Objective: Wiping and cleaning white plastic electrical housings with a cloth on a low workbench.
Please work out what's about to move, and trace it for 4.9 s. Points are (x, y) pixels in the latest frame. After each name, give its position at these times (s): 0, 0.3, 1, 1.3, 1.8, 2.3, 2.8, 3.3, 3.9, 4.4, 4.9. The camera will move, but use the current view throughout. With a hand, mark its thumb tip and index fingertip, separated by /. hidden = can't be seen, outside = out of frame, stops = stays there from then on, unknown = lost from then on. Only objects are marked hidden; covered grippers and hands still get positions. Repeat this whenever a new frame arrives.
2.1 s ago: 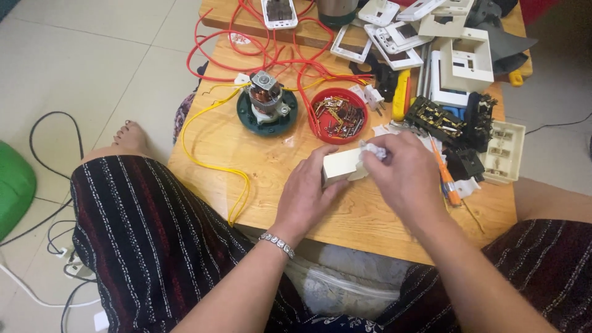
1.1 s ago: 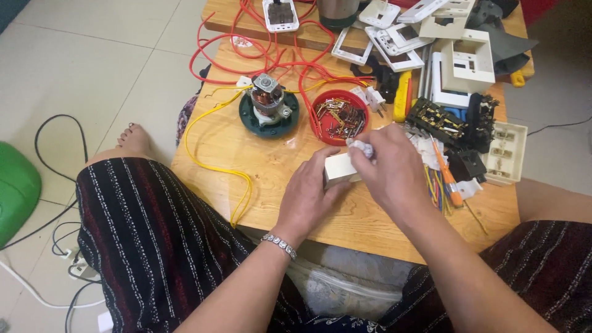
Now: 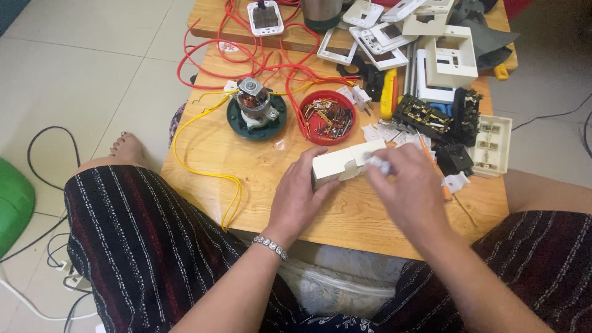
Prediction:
white rectangular plastic electrical housing: (349, 162) (344, 159) (348, 176) stops
small crumpled white cloth: (377, 164) (394, 163) (368, 151) (370, 176) (363, 154) (370, 179) (370, 177) (370, 179) (366, 179) (365, 172) (359, 156)
left hand: (337, 186)/(324, 148) (338, 180)/(320, 144) (357, 205)/(334, 148) (355, 202)/(336, 154) stops
right hand: (369, 167)/(373, 159) (385, 166)/(389, 156) (363, 155)/(365, 148) (366, 181)/(366, 172) (361, 157)/(362, 150) (364, 186)/(369, 175) (365, 182)/(369, 173) (367, 173)/(371, 175) (368, 190)/(358, 170) (363, 176)/(358, 166) (360, 161)/(356, 151)

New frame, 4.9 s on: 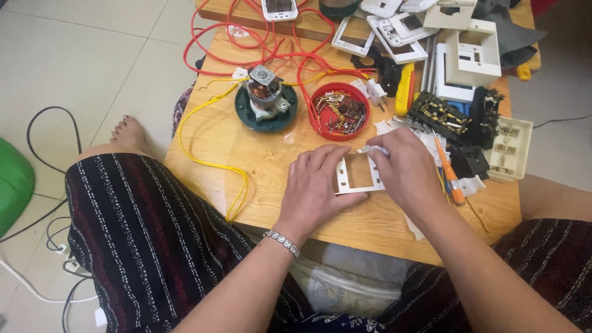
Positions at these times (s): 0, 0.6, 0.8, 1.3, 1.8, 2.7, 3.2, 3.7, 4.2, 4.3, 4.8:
small crumpled white cloth: (373, 151) (385, 189) (396, 178) (383, 182) (357, 192) (353, 169) (351, 169) (345, 156) (353, 181) (349, 170) (350, 180)
left hand: (367, 197)/(348, 149) (362, 202)/(346, 144) (356, 202)/(340, 145) (356, 196)/(339, 148) (350, 196)/(337, 148) (358, 200)/(339, 149) (357, 199)/(336, 143) (360, 199)/(338, 147) (359, 201)/(338, 151) (359, 200)/(339, 151) (350, 196)/(334, 148)
right hand: (373, 156)/(370, 145) (388, 193)/(386, 186) (387, 186)/(390, 174) (387, 192)/(383, 176) (355, 198)/(351, 187) (349, 177)/(345, 166) (348, 176)/(344, 167) (341, 162)/(340, 153) (350, 186)/(348, 178) (346, 175)/(345, 169) (348, 186)/(347, 176)

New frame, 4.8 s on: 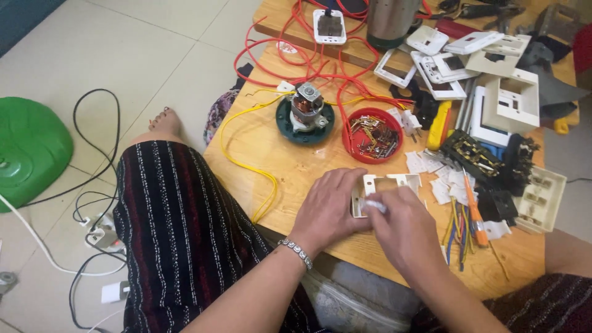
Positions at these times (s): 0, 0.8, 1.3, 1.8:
small crumpled white cloth: (374, 205) (378, 216) (372, 179) (384, 187)
right hand: (371, 211)/(371, 201) (371, 223)/(373, 212) (364, 181)/(364, 172) (378, 187)/(378, 182)

